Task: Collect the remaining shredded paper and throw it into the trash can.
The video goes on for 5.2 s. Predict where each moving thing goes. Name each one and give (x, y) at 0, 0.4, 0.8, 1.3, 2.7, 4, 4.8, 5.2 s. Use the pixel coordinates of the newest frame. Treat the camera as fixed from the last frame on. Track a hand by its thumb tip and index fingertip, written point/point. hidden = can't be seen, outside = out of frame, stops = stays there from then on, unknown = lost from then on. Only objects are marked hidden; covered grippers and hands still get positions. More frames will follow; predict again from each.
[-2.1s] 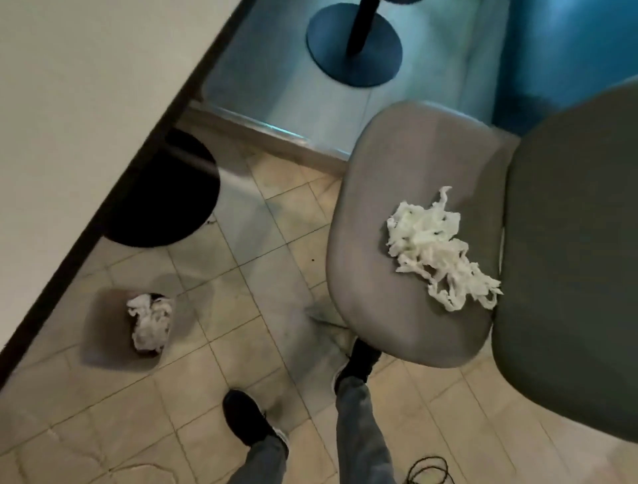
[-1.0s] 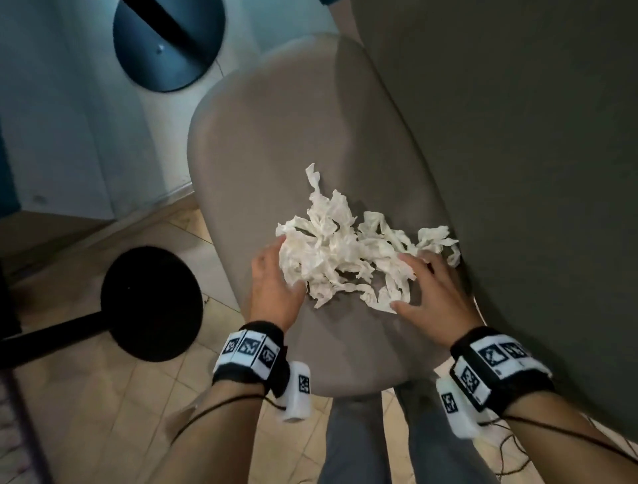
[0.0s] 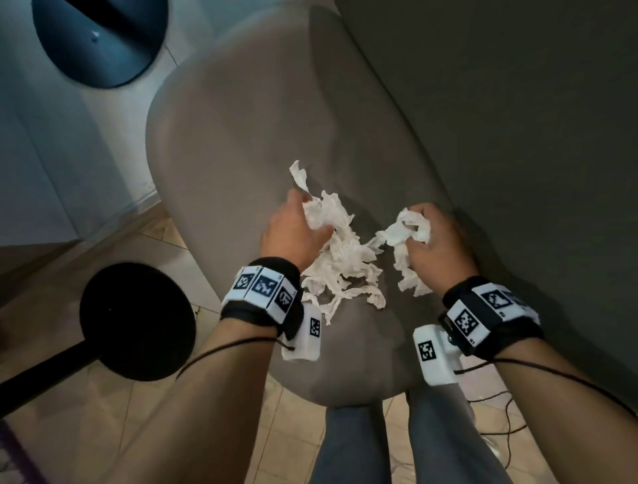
white shredded paper: (341, 250) (323, 240) (349, 246) (321, 253) (319, 255) (320, 264) (314, 347) (332, 397)
left hand: (329, 223)/(308, 199) (299, 211)/(296, 215) (321, 211)/(305, 209) (240, 210)/(254, 196) (269, 210)/(253, 201) (300, 292)/(287, 274) (292, 378)/(293, 364) (322, 451)/(322, 456)
right hand: (412, 242)/(401, 218) (334, 227)/(337, 198) (375, 195)/(385, 213) (436, 276)/(432, 241) (355, 250)/(356, 239) (317, 247)/(314, 226) (352, 306)/(355, 281) (374, 319)/(378, 307)

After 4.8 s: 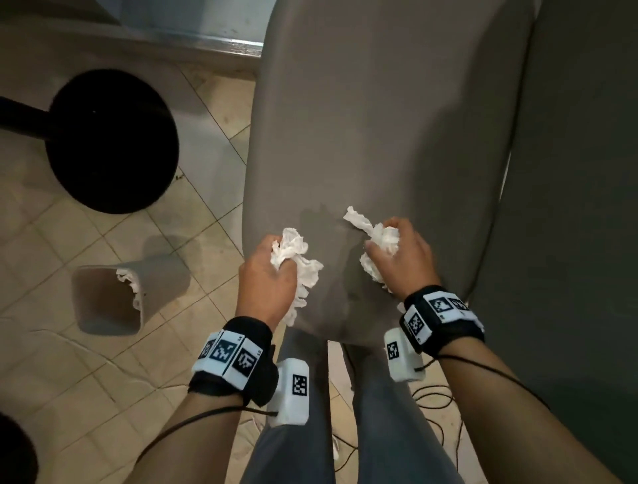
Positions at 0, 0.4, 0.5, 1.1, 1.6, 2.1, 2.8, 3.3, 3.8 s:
white shredded paper: (297, 261) (284, 309) (271, 323) (144, 426) (116, 366) (114, 285) (131, 291) stops
left hand: (285, 259)/(296, 249) (278, 327)/(276, 331) (257, 345)/(254, 343) outside/(78, 473) (31, 437)/(46, 443) (94, 335)/(74, 323) (96, 394)/(81, 380) unknown
right hand: (370, 242)/(383, 227) (381, 264)/(388, 259) (373, 280)/(373, 276) (80, 426)/(111, 440) (23, 415)/(55, 387) (87, 316)/(75, 298) (124, 341)/(124, 329) unknown

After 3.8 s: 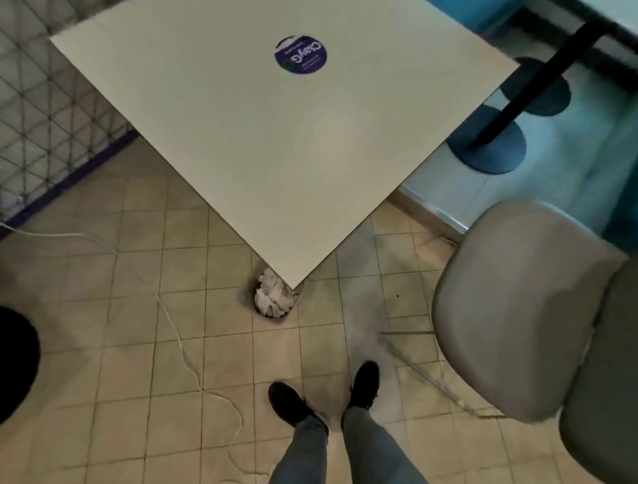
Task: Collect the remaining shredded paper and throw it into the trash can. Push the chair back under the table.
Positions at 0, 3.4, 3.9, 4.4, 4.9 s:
gray padded chair: (548, 324) (548, 324) (548, 324) (548, 324) (587, 305)

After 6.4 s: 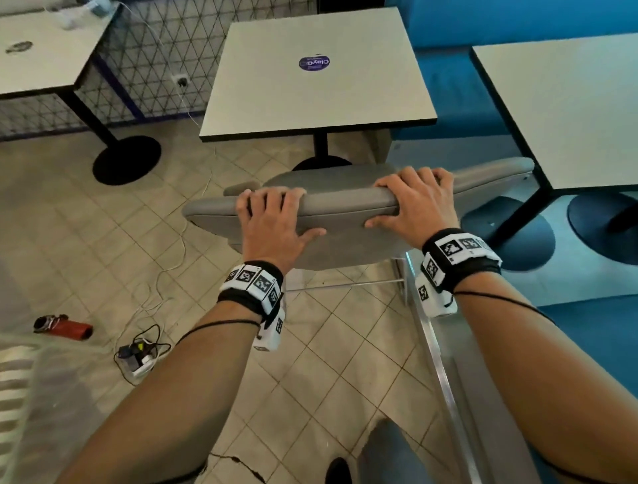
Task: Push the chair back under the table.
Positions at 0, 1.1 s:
gray padded chair: (341, 215) (326, 155)
left hand: (328, 230)/(297, 198) (306, 127)/(287, 97)
right hand: (366, 223)/(381, 189) (337, 118)/(349, 94)

